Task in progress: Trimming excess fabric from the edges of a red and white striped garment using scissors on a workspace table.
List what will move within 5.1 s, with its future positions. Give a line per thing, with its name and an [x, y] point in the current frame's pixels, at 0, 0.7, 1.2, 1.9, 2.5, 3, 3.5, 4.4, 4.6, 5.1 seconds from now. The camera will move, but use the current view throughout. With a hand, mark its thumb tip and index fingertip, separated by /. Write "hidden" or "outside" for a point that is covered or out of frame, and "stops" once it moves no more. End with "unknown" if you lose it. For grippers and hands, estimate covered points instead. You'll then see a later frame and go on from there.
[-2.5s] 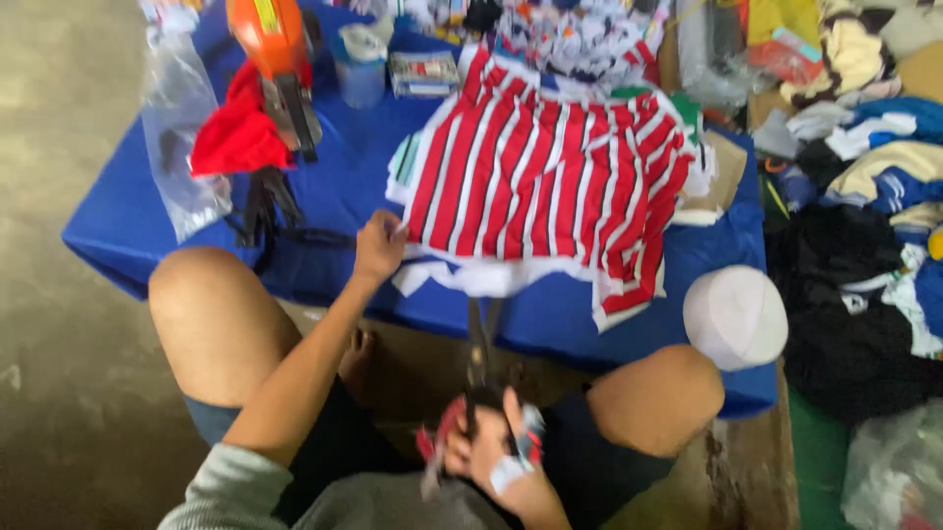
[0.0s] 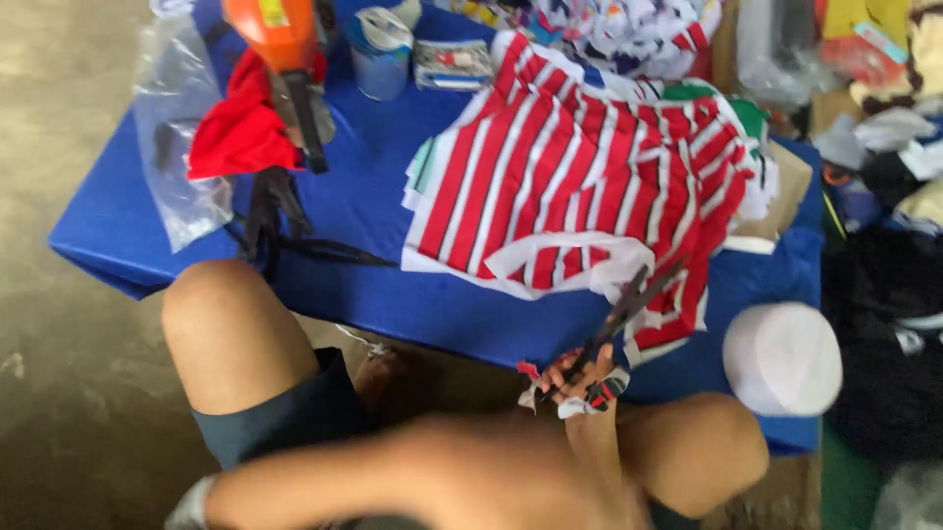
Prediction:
large black scissors: [607, 330] [518, 327] [563, 374] [451, 405] [440, 390] [454, 400] [450, 393] stops
red and white striped garment: [578, 184] [591, 185] [586, 200] [583, 202] [580, 207] [591, 211] [581, 205] [575, 202] stops
white fabric strip: [575, 258] [577, 266] [606, 266] stops
left hand: [579, 492]/[620, 525] [429, 237]/[418, 245] [428, 264]/[414, 288] [434, 271]/[439, 272] [428, 288]/[428, 291] [449, 300]/[451, 300] [441, 302]/[441, 292] [448, 308]/[445, 306] stops
right hand: [608, 345]/[569, 364] [546, 352]/[506, 389] [585, 414]/[531, 437] [467, 439]/[433, 472] [446, 449]/[427, 477] [448, 466]/[437, 484] [448, 450]/[437, 477] [446, 457]/[437, 478] [441, 446]/[440, 478] [436, 451]/[441, 480]

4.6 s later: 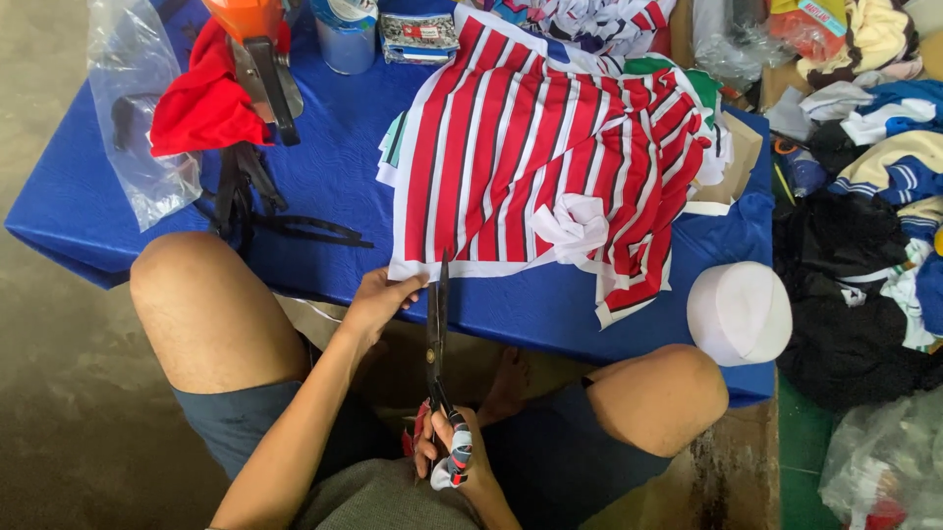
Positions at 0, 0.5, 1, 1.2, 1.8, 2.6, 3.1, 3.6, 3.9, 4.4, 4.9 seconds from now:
large black scissors: [435, 356] [433, 356] [435, 355] [436, 355] [436, 355] [436, 351] [436, 347] [440, 337] stops
right hand: [428, 408]/[430, 438] [424, 413]/[430, 439] [426, 407]/[431, 438] [427, 409]/[430, 437] [426, 408]/[430, 438] [427, 402]/[433, 435] [426, 400]/[432, 431] [432, 387]/[436, 418] [430, 382]/[436, 417] [431, 381]/[435, 415] [431, 375]/[431, 407]

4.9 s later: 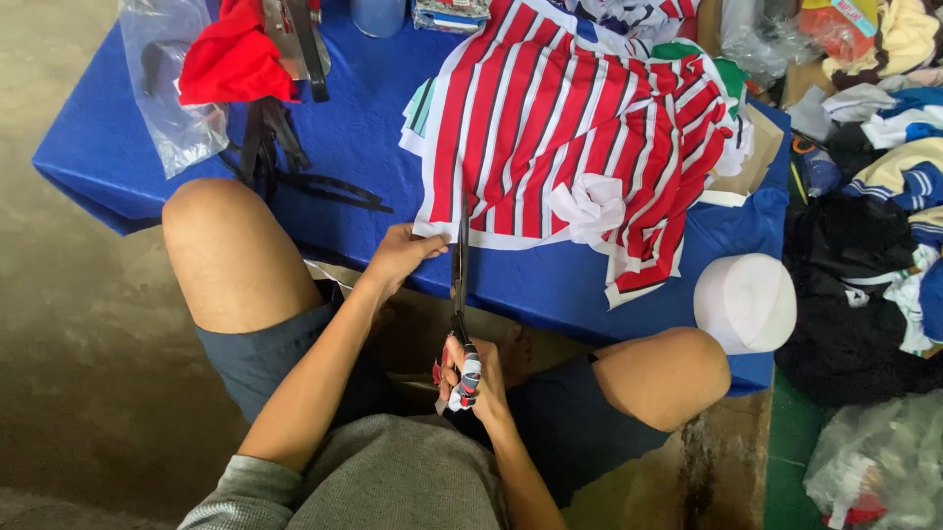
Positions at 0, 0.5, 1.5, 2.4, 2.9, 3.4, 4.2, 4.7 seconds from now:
left hand: [450, 241]/[448, 234] [450, 237]/[445, 235] [444, 210]/[425, 210] [445, 192]/[447, 210] [442, 209]/[444, 216] [447, 221]/[447, 218] [453, 228]/[448, 224] [455, 232]/[449, 227]

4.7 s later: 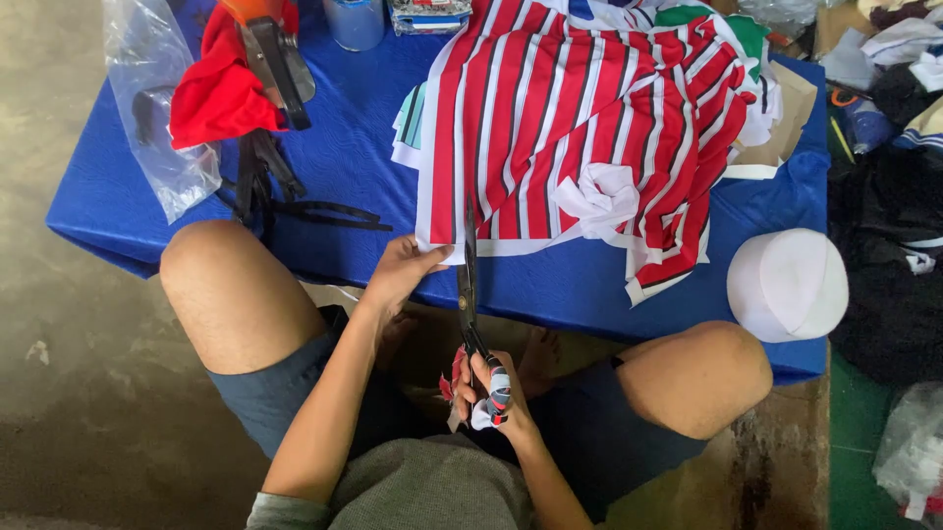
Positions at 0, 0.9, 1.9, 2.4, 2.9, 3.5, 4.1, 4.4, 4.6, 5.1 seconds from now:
left hand: [453, 247]/[448, 240] [455, 248]/[452, 240] [432, 195]/[445, 201] [448, 219]/[455, 213] [463, 229]/[460, 222] [463, 232]/[462, 226] [465, 237]/[465, 230] [470, 246]/[470, 241] [468, 248]/[466, 236] [468, 253]/[468, 247]

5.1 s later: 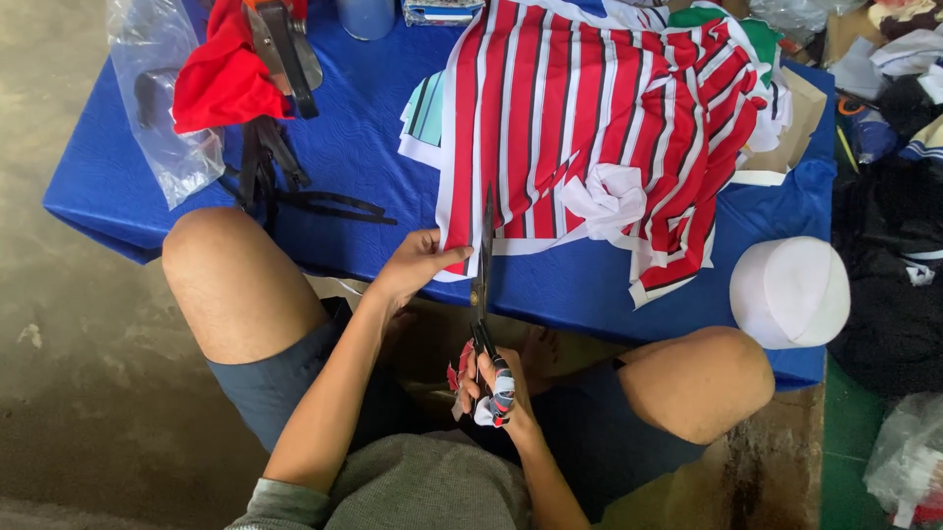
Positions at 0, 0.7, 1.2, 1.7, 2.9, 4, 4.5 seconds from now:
left hand: [477, 249]/[476, 244] [475, 252]/[472, 249] [473, 253]/[471, 250] [465, 200]/[465, 211] [466, 222]/[460, 241] [473, 218]/[465, 238] [474, 218]/[464, 238]

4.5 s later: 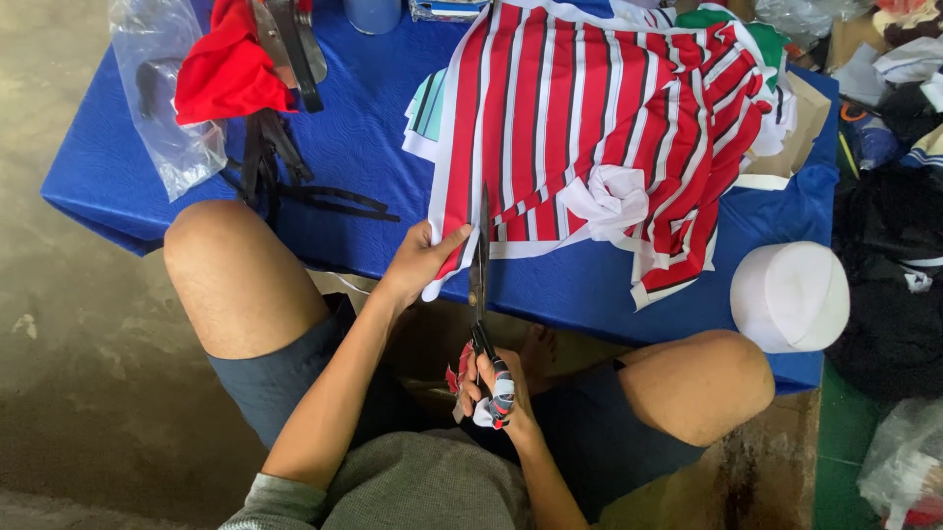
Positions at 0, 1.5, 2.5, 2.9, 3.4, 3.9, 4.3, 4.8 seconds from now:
left hand: [480, 217]/[469, 237] [485, 236]/[472, 253] [468, 212]/[467, 219] [469, 220]/[469, 234] [479, 220]/[469, 237] [481, 220]/[470, 237] [482, 219]/[471, 234] [475, 236]/[465, 248]

